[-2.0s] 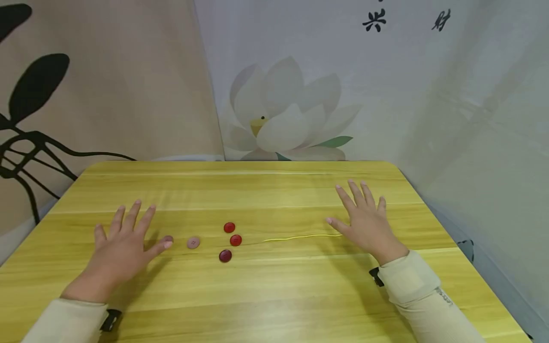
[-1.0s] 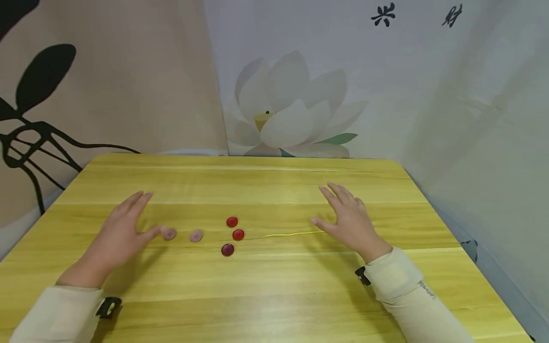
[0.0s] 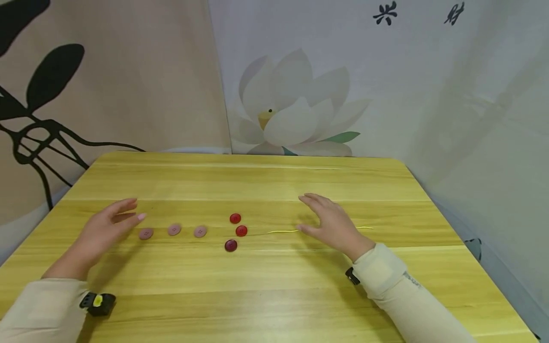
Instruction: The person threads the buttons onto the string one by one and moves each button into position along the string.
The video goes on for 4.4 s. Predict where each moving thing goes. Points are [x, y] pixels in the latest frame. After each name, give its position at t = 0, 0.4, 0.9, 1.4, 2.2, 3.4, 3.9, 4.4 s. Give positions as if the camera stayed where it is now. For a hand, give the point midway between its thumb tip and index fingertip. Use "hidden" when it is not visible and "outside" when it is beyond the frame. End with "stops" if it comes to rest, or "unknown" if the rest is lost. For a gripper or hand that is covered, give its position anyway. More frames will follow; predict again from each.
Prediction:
yellow string: [294, 231] [294, 231] [294, 231] [294, 231] [276, 231] [271, 233] stops
left hand: [135, 206] [133, 212] [136, 217] [142, 225] [144, 231] [147, 236] [147, 236] [153, 230]
right hand: [293, 212] [286, 218] [281, 225] [275, 232] [270, 234] stops

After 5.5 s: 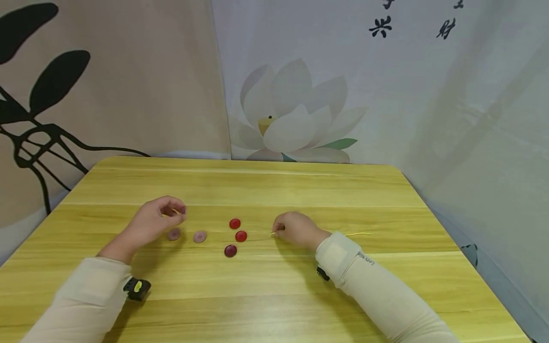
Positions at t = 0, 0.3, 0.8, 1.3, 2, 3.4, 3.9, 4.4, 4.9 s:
pink button: [184, 212] [197, 208] [221, 207] [244, 207] [263, 217] [279, 225] stops
yellow string: [274, 232] [276, 229] [278, 227] [282, 224] [284, 224] [344, 235] stops
left hand: [182, 212] [194, 209] [218, 209] [239, 210] [259, 218] [275, 226] [276, 226] [274, 222] [273, 222]
right hand: [269, 234] [271, 231] [273, 229] [277, 225] stops

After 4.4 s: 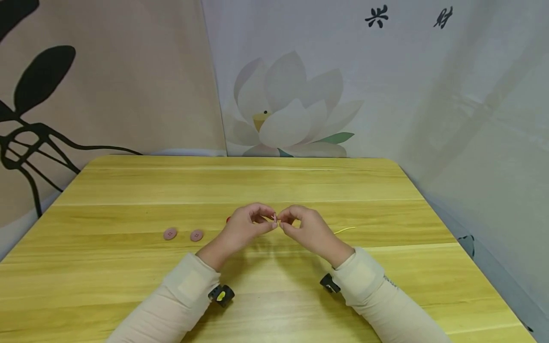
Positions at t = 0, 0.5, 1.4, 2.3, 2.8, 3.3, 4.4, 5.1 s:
pink button: [275, 220] [275, 220] [279, 221] [275, 219] [276, 221] [279, 221] [291, 220] [302, 223]
yellow string: [340, 231] [340, 230] [339, 231] [337, 231] [337, 231] [339, 230] [280, 217] [287, 219]
left hand: [271, 220] [269, 220] [272, 220] [268, 218] [269, 218] [270, 218] [263, 215] [260, 214]
right hand: [273, 223] [274, 222] [275, 222] [270, 217] [268, 221] [271, 224] [283, 222] [293, 225]

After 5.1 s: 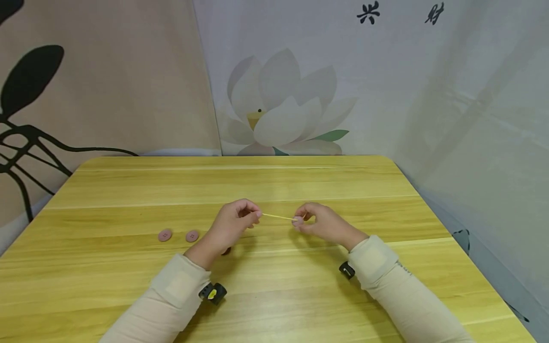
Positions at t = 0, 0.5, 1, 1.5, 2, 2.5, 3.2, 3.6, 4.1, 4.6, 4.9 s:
pink button: [298, 221] [304, 223] [308, 224] [311, 225] [312, 226] [311, 227] hidden hidden hidden hidden hidden
yellow string: [282, 217] [287, 218] [289, 219] [291, 220] [291, 220] [292, 226] [290, 226] [289, 225] [270, 217] [271, 220] [269, 221]
right hand: [289, 224] [296, 225] [300, 226] [305, 228] [305, 229] [304, 228] [290, 213] [279, 210] [268, 216] [265, 220] [264, 222]

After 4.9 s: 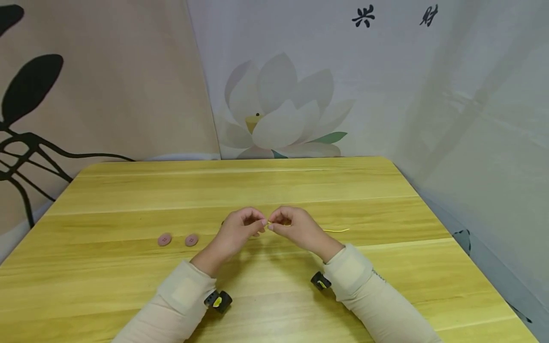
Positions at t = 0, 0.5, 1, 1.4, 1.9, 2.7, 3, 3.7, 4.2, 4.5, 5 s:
yellow string: [268, 224] [268, 223] [287, 224] [289, 224] [290, 237] stops
left hand: [262, 221] [261, 222] [256, 219] [243, 211] [228, 205] [200, 201] [192, 203] [171, 211] [162, 220] [161, 225] [164, 232]
right hand: [263, 225] [264, 224] [267, 223] [270, 223] [272, 224] [273, 223] stops

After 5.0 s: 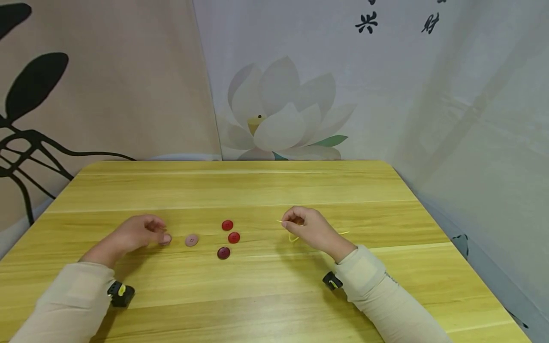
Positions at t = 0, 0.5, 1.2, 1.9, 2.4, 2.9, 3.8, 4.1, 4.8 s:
pink button: [166, 238] [166, 240] [165, 240] [166, 240] [167, 238] [169, 224] [199, 213] [209, 211] [228, 205]
left hand: [165, 232] [165, 238] [164, 241] [164, 242] [166, 240] [171, 227] [197, 215] [205, 212] [224, 206]

